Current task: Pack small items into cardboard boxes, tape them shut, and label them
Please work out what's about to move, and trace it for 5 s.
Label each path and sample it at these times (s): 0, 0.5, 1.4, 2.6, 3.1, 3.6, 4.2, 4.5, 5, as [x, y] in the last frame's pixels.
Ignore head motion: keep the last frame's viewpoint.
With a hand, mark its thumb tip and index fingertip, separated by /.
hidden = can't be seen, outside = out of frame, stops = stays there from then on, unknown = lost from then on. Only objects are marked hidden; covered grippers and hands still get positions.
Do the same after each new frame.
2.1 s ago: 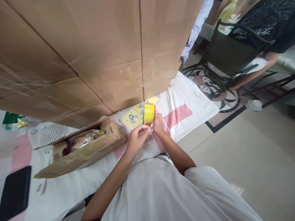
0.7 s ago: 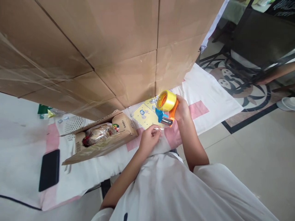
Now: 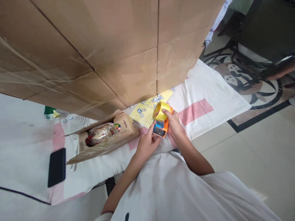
orange and blue tape dispenser with yellow roll: [161, 119] [167, 117] [164, 124] [169, 106] [171, 103] [171, 107] [168, 136] [184, 100] [175, 99]
strip of clear tape: hidden hidden hidden [159, 128] [158, 126] [159, 130] [158, 139] [158, 143] [152, 143]
left hand: [159, 138]/[155, 122] [161, 139]/[157, 124] [168, 131]/[154, 103] [161, 134]/[163, 139] [160, 134]/[158, 138] [158, 136]/[157, 140] [159, 138]/[161, 141] [157, 138]/[161, 140] [150, 137]/[156, 136]
right hand: [162, 109]/[161, 109] [176, 105]/[171, 106] unknown

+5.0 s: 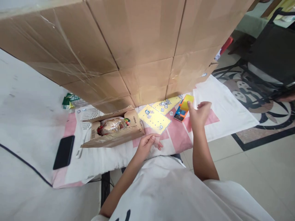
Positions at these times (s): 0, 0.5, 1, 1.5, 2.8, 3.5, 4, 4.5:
strip of clear tape: [157, 142] [152, 146] [112, 130] [112, 129] [114, 127] [112, 127] [116, 128] [114, 128]
left hand: [156, 135]/[160, 137] [151, 146]/[155, 140] [118, 142]/[120, 132] [117, 140]/[119, 134] [117, 137]/[114, 123] [118, 137]/[110, 122] [118, 138]/[122, 126] [119, 137]/[122, 126]
right hand: [188, 102]/[195, 103] [153, 137]/[155, 143] [116, 121]/[127, 118] [115, 124]/[126, 123] [112, 118]/[123, 120] [111, 121]/[122, 121] [119, 120]/[125, 123] [118, 119]/[124, 122]

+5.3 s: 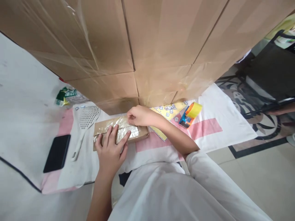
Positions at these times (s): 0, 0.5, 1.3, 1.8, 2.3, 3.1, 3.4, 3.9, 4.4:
small cardboard box with printed flap: [121, 131] [122, 131] [123, 129] [124, 129] [123, 130] [121, 127] [121, 126] stops
strip of clear tape: [122, 130] [123, 129] [125, 128] [125, 127] [124, 128] [121, 124] [120, 124] stops
small blue and white sticker: hidden hidden hidden hidden [160, 109] [152, 116] [148, 120] [146, 122] [144, 123]
left hand: [125, 143]/[130, 132] [126, 142]/[130, 132] [126, 143]/[135, 133] [128, 140]/[134, 131] [128, 139]/[133, 130] [125, 135]/[127, 126] stops
right hand: [131, 122]/[132, 123] [129, 121]/[127, 115] [144, 108]/[144, 113] [161, 108]/[163, 107] [157, 110]/[160, 110] [153, 118]/[153, 117] [150, 120]/[150, 119] [147, 122]/[150, 123] [144, 123]/[146, 123]

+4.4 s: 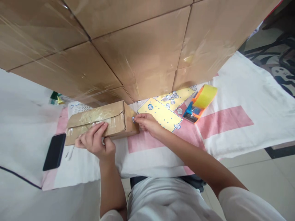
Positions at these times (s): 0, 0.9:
right hand: [133, 118]/[137, 119] [136, 124]/[134, 123]

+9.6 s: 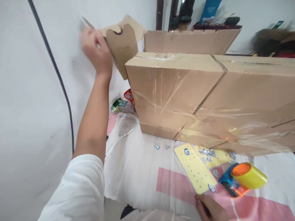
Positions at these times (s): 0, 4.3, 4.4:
small cardboard box with notched flaps: [122, 46] hidden [180, 191]
green and clear snack bag: [122, 106] [179, 159] [187, 163]
left hand: [97, 28]/[103, 48] [181, 144]/[176, 143] [183, 151]/[182, 149]

